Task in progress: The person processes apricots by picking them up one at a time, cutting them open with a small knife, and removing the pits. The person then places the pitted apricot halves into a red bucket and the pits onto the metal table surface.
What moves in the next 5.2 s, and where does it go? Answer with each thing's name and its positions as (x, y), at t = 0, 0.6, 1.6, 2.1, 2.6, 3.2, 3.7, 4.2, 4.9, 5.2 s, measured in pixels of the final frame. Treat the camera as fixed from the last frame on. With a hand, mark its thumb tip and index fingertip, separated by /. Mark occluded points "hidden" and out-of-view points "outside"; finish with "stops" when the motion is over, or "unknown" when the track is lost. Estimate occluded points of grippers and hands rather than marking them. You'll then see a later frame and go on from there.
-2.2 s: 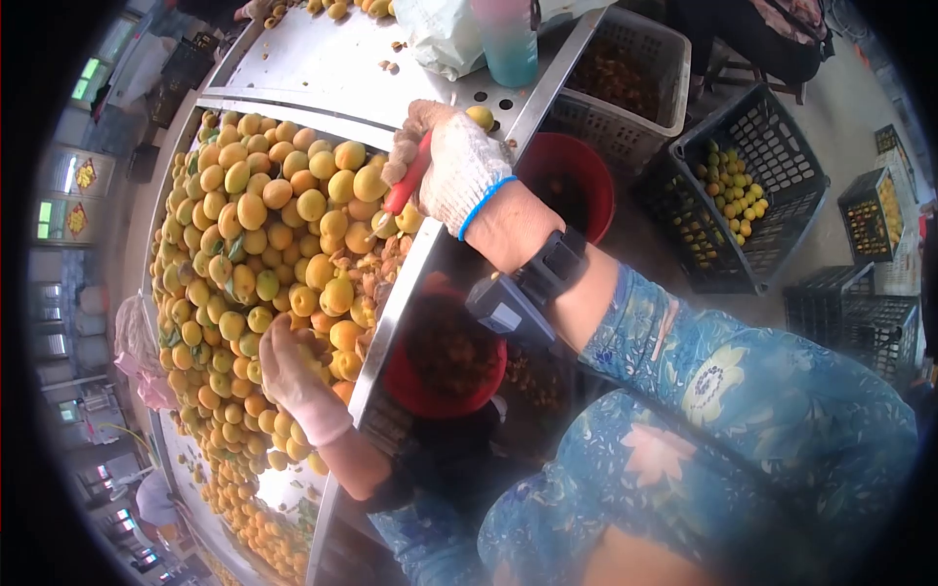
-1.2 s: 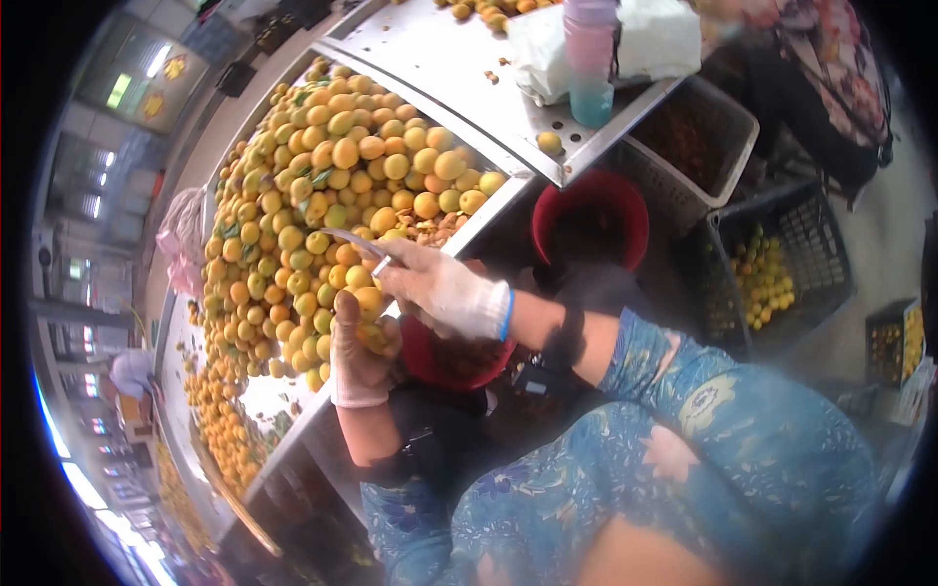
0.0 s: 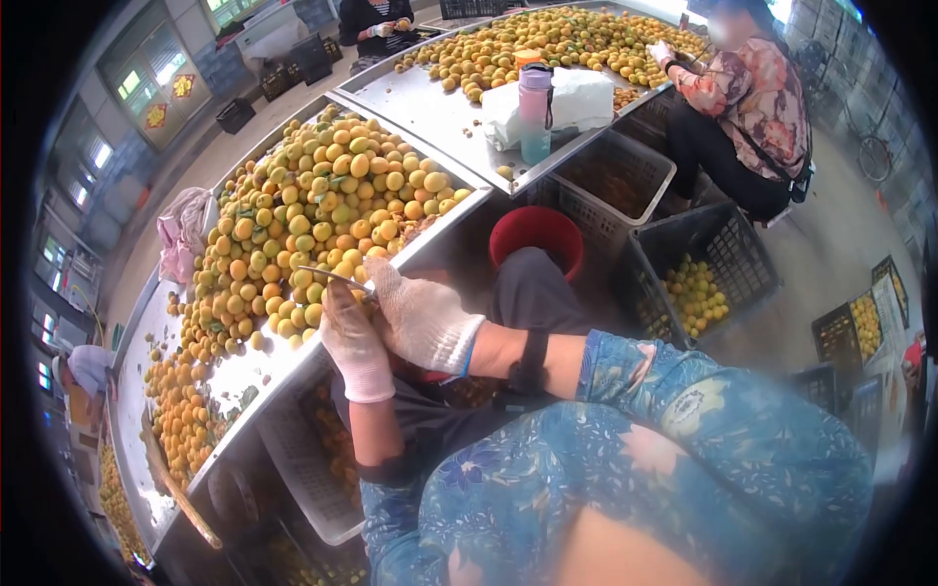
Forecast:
small red-handled knife: (359, 286) (360, 303) (356, 306) (367, 311) (377, 315) (383, 307) (373, 309) (374, 308) (385, 295) (392, 299)
yellow-orange apricot: (352, 299) (332, 310) (342, 317) (347, 303) (359, 312) (397, 309) (377, 310) (365, 320) (363, 322) (353, 330)
left hand: (332, 284)/(351, 274) (288, 301)/(325, 273) (351, 313)/(340, 290) (327, 307)/(361, 282) (339, 300)/(365, 300) (401, 308)/(401, 296) (363, 307)/(373, 289) (333, 308)/(354, 282) (333, 311)/(360, 287) (324, 321)/(351, 297)
right hand: (378, 310)/(377, 270) (383, 325)/(378, 275) (379, 334)/(378, 302) (389, 336)/(390, 289) (402, 333)/(396, 288) (407, 333)/(403, 336) (403, 327)/(387, 306) (383, 346)/(359, 318) (361, 326)/(369, 324) (362, 325)/(365, 326)

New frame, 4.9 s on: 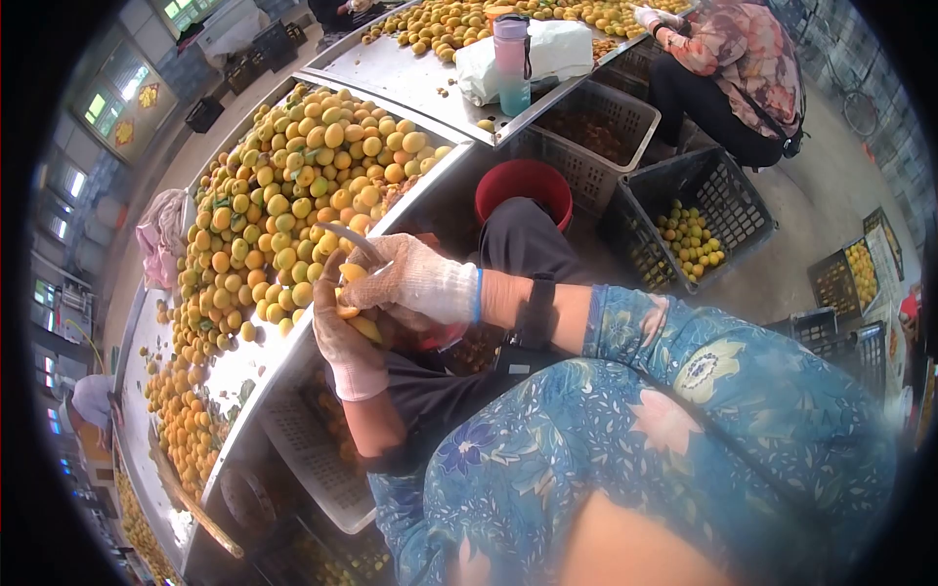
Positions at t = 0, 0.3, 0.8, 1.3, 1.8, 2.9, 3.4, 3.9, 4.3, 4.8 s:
small red-handled knife: (371, 253) (378, 256) (356, 311) (361, 255) (348, 294) (433, 243) (484, 169) (427, 125) (422, 104) (469, 99)
yellow-orange apricot: (350, 287) (341, 297) (350, 324) (362, 304) (369, 303) hidden hidden hidden hidden hidden
left hand: (318, 280)/(344, 252) (310, 293)/(336, 265) (307, 302)/(328, 271) (336, 293)/(355, 267) (334, 291)/(365, 270) (264, 456)/(271, 448) (316, 259)/(322, 259) (374, 196)/(363, 175) (330, 216)/(325, 193) (344, 233)/(341, 215)
right hand: (348, 290)/(357, 288) (349, 288)/(352, 289) (358, 333)/(334, 308) (350, 281)/(350, 270) (380, 313)/(363, 300) (405, 200)/(404, 218) (470, 151)/(470, 160) (416, 101)/(416, 111) (418, 106)/(418, 121) (463, 86)/(461, 95)

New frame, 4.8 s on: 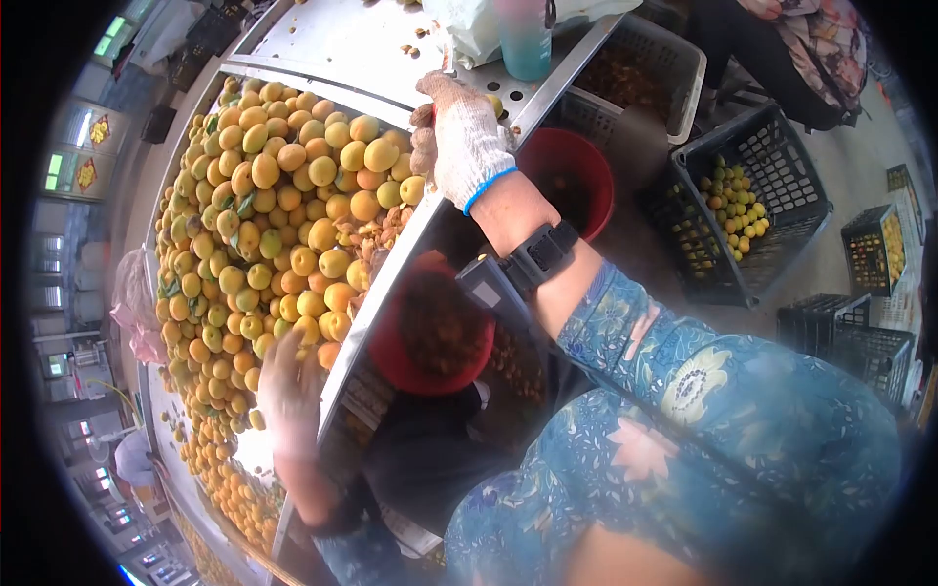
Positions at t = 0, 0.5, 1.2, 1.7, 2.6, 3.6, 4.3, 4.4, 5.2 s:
small red-handled knife: (440, 103) (398, 112) (297, 259) (281, 297) (285, 305) (285, 296) (292, 301) (295, 299) (314, 260)
yellow-green apricot: hidden (322, 230) (272, 272) (260, 307) (268, 308) (283, 292) (301, 294) (303, 294) (290, 313)
left hand: (309, 359)/(296, 333) (361, 279)/(350, 260) (273, 283)/(267, 259) (260, 315)/(255, 288) (254, 314)/(269, 291) (263, 298)/(289, 271) (303, 291)/(300, 280) (311, 290)/(302, 280) (265, 297)/(288, 273)
right hand: (425, 80)/(424, 97) (388, 90)/(386, 107) (306, 276)/(304, 246) (296, 313)/(310, 301) (295, 319)/(315, 303) (305, 311)/(324, 294) (338, 306)/(330, 284) (337, 310)/(331, 299) (325, 282)/(331, 274)

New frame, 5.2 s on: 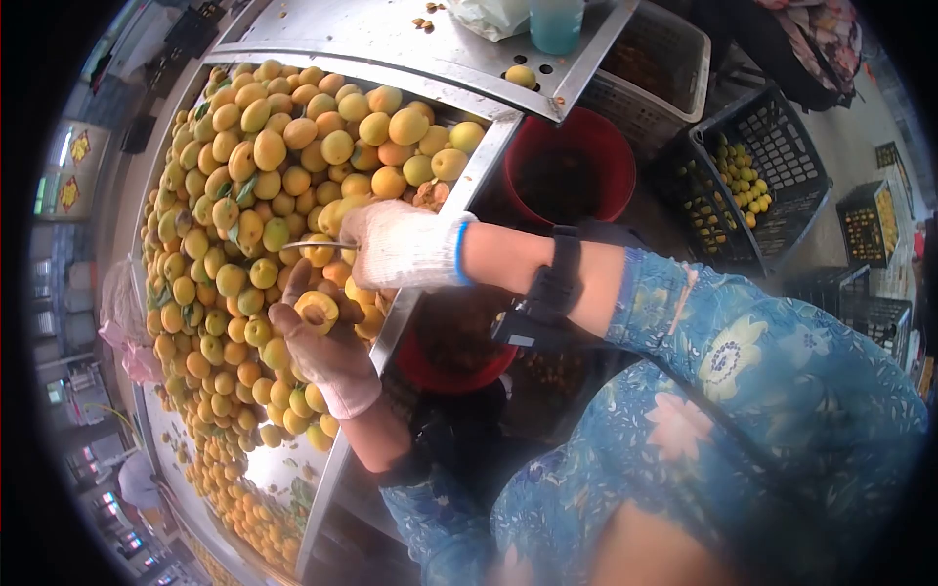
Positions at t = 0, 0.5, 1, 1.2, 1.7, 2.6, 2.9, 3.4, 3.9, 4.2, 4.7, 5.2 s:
small red-handled knife: (340, 245) (389, 111) (373, 114) (395, 141) (420, 144) (473, 105) (482, 94) (490, 92) (549, 42) (546, 37) (409, 50) (327, 247)
yellow-green apricot: (315, 311) (377, 293) (385, 292) (380, 300) (319, 284) hidden hidden hidden hidden hidden hidden hidden
yellow-orange apricot: hidden hidden hidden hidden hidden hidden hidden hidden hidden (439, 154) (337, 174) (308, 251)
left hand: (287, 292)/(307, 263) (302, 276)/(377, 266) (331, 268)/(370, 259) (320, 275)/(368, 265) (319, 268)/(314, 252) (353, 184)/(335, 167) (365, 194)/(345, 181) (324, 478)/(296, 477) (413, 181)/(406, 144) (434, 177)/(447, 150) (344, 182)/(328, 162) (269, 267)/(287, 236)
right hand: (355, 270)/(360, 261) (345, 106)/(337, 145) (332, 112)/(330, 148) (353, 108)/(358, 152) (423, 57)/(423, 84) (461, 28)/(456, 52) (465, 27)/(463, 49) (508, 23)/(504, 38) outside/(544, 3) outside/(525, 8) (411, 72)/(392, 71) (348, 263)/(333, 207)

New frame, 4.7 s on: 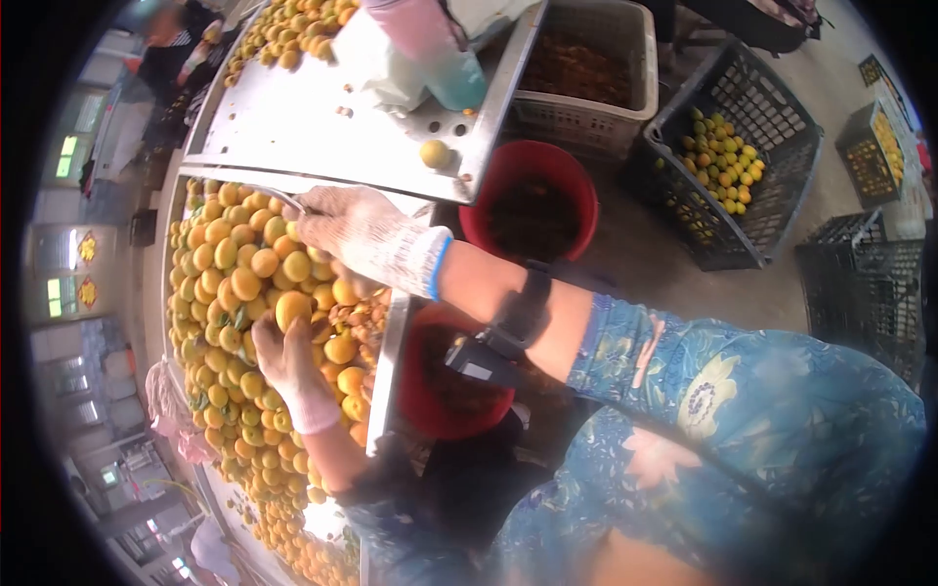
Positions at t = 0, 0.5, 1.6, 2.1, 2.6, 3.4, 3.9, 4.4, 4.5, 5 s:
small red-handled knife: (298, 207) (302, 375) (303, 379) (319, 385) (313, 388) (312, 396) (318, 402) (325, 395) (326, 394) (345, 378)
yellow-orange apricot: (295, 311) (296, 369) (316, 387) (321, 399) (292, 399) (298, 397) (301, 406) (329, 388) (329, 390) (317, 402)
left hand: (300, 318)/(285, 301) (270, 390)/(279, 356) (290, 398)/(312, 367) (285, 402)/(314, 375) (268, 416)/(285, 373) (282, 413)/(286, 378) (276, 411)/(298, 372) (330, 379)/(329, 369) (334, 382)/(330, 372) (301, 400)/(299, 362)
right hand: (304, 232)/(294, 228) (320, 386)/(299, 341) (332, 393)/(323, 363) (339, 402)/(335, 388) (329, 403)/(319, 348) (338, 408)/(322, 355) (341, 408)/(323, 357) (357, 398)/(353, 380) (356, 393)/(358, 383) (342, 407)/(352, 404)

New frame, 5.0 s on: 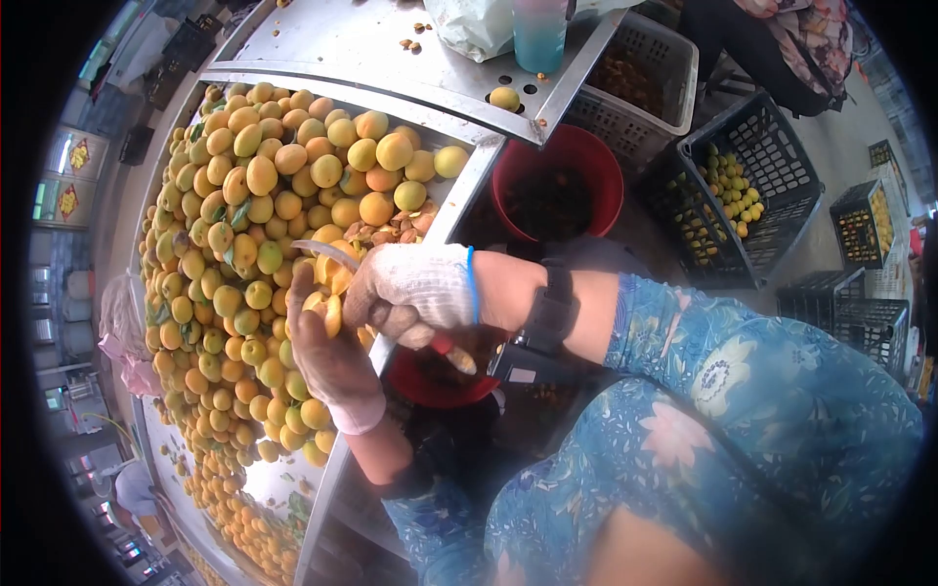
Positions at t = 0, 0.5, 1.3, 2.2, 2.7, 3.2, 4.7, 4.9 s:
small red-handled knife: (374, 286) (366, 263) (338, 279) (400, 136) (385, 196) (319, 316) (374, 100) (348, 178)
yellow-orange apricot: (325, 312) (329, 298) (314, 326) (388, 312) (339, 307) hidden hidden hidden
yellow-orange apricot: hidden hidden hidden hidden hidden hidden (365, 203) (315, 242)
left hand: (306, 306)/(308, 268) (353, 304)/(331, 278) (318, 314)/(300, 292) (326, 279)/(383, 264) (289, 287)/(320, 267) (274, 313)/(289, 283) (376, 210)/(341, 195) (342, 234)/(311, 217)
right hand: (359, 322)/(376, 318) (358, 301)/(343, 286) (318, 288)/(300, 267) (379, 102)/(362, 156) (346, 149)/(342, 186) (320, 317)/(321, 310) (376, 127)/(375, 124) (366, 206)/(355, 168)

